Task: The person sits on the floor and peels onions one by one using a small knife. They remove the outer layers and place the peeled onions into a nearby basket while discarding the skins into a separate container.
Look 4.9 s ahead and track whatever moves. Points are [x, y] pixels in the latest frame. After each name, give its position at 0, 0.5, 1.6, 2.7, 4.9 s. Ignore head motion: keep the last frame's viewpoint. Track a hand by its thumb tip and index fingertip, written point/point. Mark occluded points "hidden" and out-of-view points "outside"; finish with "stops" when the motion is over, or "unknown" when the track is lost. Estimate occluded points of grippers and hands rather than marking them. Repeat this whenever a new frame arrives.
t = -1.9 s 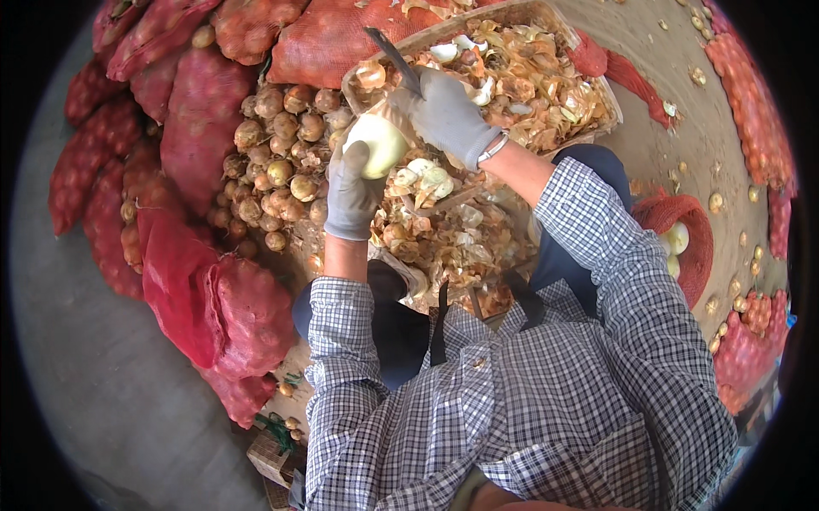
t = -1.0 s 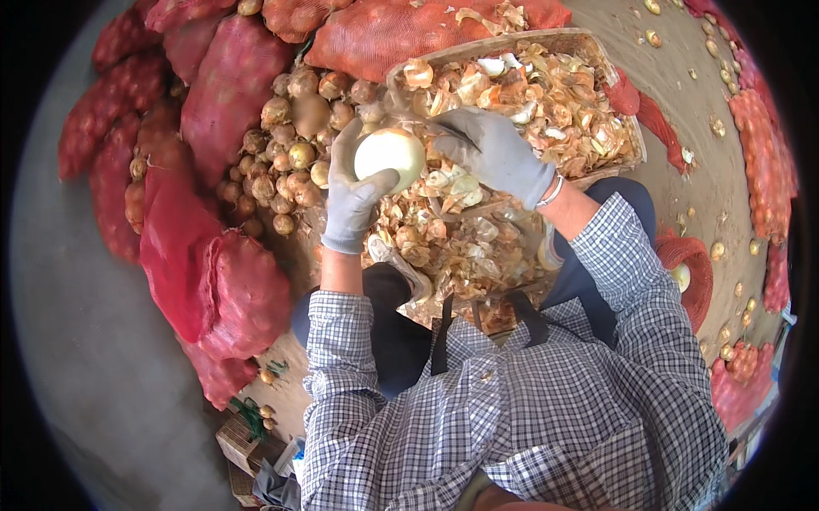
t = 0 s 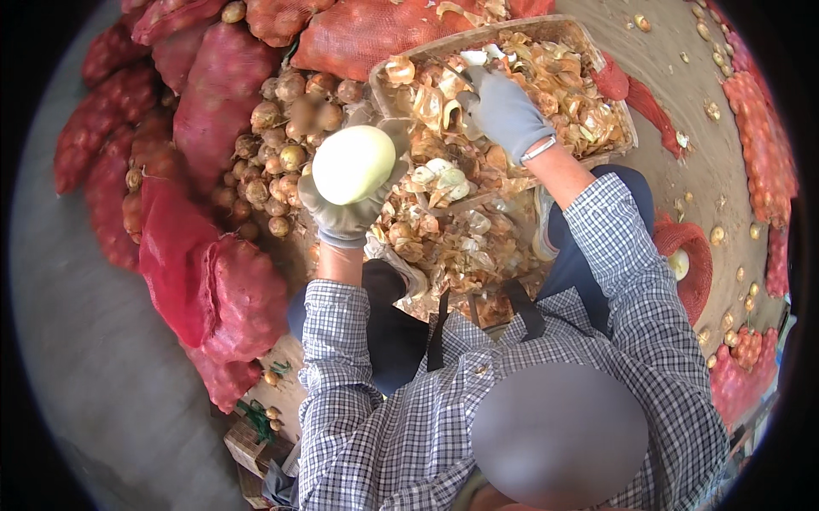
knife with wooden handle: [466, 82] [492, 81] [490, 122] [447, 209] [441, 164]
peeled white onion: [353, 164] [258, 377] hidden hidden hidden
large brown-skinned onion: hidden [382, 186] hidden [402, 205] [397, 172]
left hand: [292, 178]/[361, 111] [247, 395]/[242, 364] [372, 190]/[384, 168] [411, 223]/[388, 193] [375, 194]/[395, 173]
right hand: [464, 93]/[474, 85] [478, 48]/[474, 55] [476, 120]/[473, 122] [429, 197]/[422, 195] [442, 174]/[438, 171]

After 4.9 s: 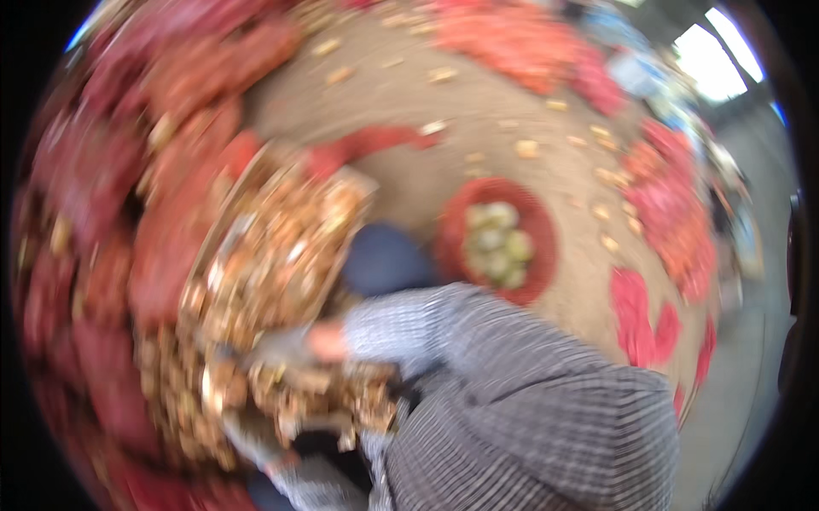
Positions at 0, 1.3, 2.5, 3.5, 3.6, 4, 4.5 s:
knife with wooden handle: [243, 356] [240, 351] [238, 374] [243, 374] [242, 370] [232, 364] [246, 364]
large brown-skinned onion: [225, 385] [199, 378] [195, 407] [200, 401] [198, 397] [187, 395] [196, 390]
left hand: [224, 410]/[226, 386] [220, 376]/[177, 378] [156, 433]/[178, 381] [188, 422]/[182, 380] [187, 417]/[180, 377] [185, 416]/[166, 383] [201, 388]/[173, 381]
right hand: [244, 365]/[250, 359] [221, 350]/[239, 355] [219, 382]/[244, 381] [256, 364]/[254, 372] [254, 369]/[249, 365] [212, 364]/[234, 370] [224, 369]/[248, 372]

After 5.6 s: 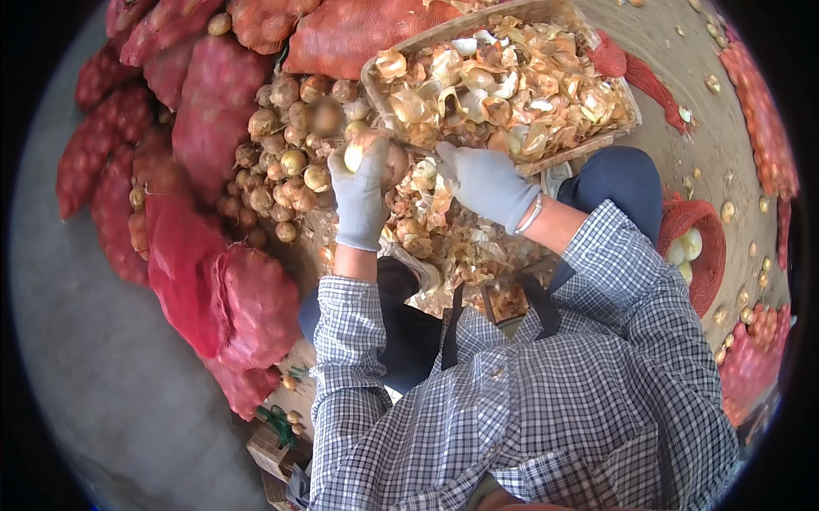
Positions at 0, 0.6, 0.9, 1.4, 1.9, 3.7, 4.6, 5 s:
knife with wooden handle: [433, 155] [470, 141] [457, 138] [447, 137] [433, 147] [420, 150] [431, 144] [431, 149]
large brown-skinned onion: [375, 158] [389, 158] [407, 152] [376, 146] [384, 140] [375, 149] [383, 150] [383, 148]
left hand: [377, 147]/[366, 140] [353, 147]/[380, 130] [431, 180]/[395, 121] [334, 172]/[372, 122] [358, 153]/[382, 121] [324, 147]/[375, 122] [349, 149]/[385, 125] [346, 146]/[382, 123]
right hand: [439, 169]/[446, 157] [442, 126]/[448, 132] [434, 152]/[435, 130] [445, 152]/[453, 145] [443, 164]/[456, 157] [448, 162]/[427, 134] [427, 161]/[442, 164] [420, 159]/[431, 163]

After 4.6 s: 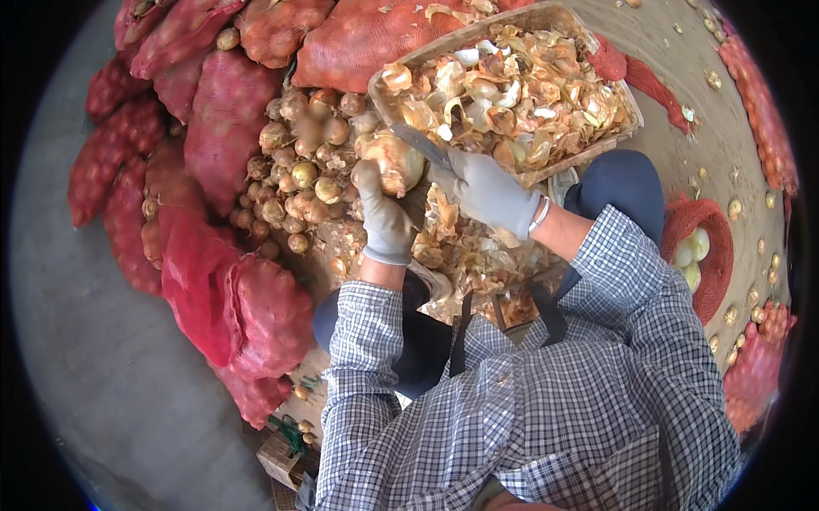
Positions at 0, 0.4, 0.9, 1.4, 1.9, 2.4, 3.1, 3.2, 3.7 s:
knife with wooden handle: [438, 156] [438, 160] [431, 148] [413, 117] [441, 119] [439, 134] [470, 132] [476, 133] [460, 121]
large brown-skinned onion: [392, 162] [391, 161] [392, 151] [386, 156] [376, 160] [392, 160] [416, 165] [418, 165] [417, 158]
left hand: [359, 162]/[393, 138] [356, 160]/[390, 136] [352, 152]/[391, 128] [346, 156]/[382, 130] [334, 157]/[371, 135] [342, 156]/[397, 136] [392, 186]/[409, 150] [405, 191]/[407, 148] [397, 178]/[409, 142]
right hand: [434, 172]/[449, 174] [428, 170]/[439, 174] [426, 168]/[441, 164] [417, 159]/[431, 160] [441, 146]/[453, 146] [460, 155]/[445, 132] [446, 131]/[446, 140] [451, 130]/[450, 139] [436, 148]/[443, 142]

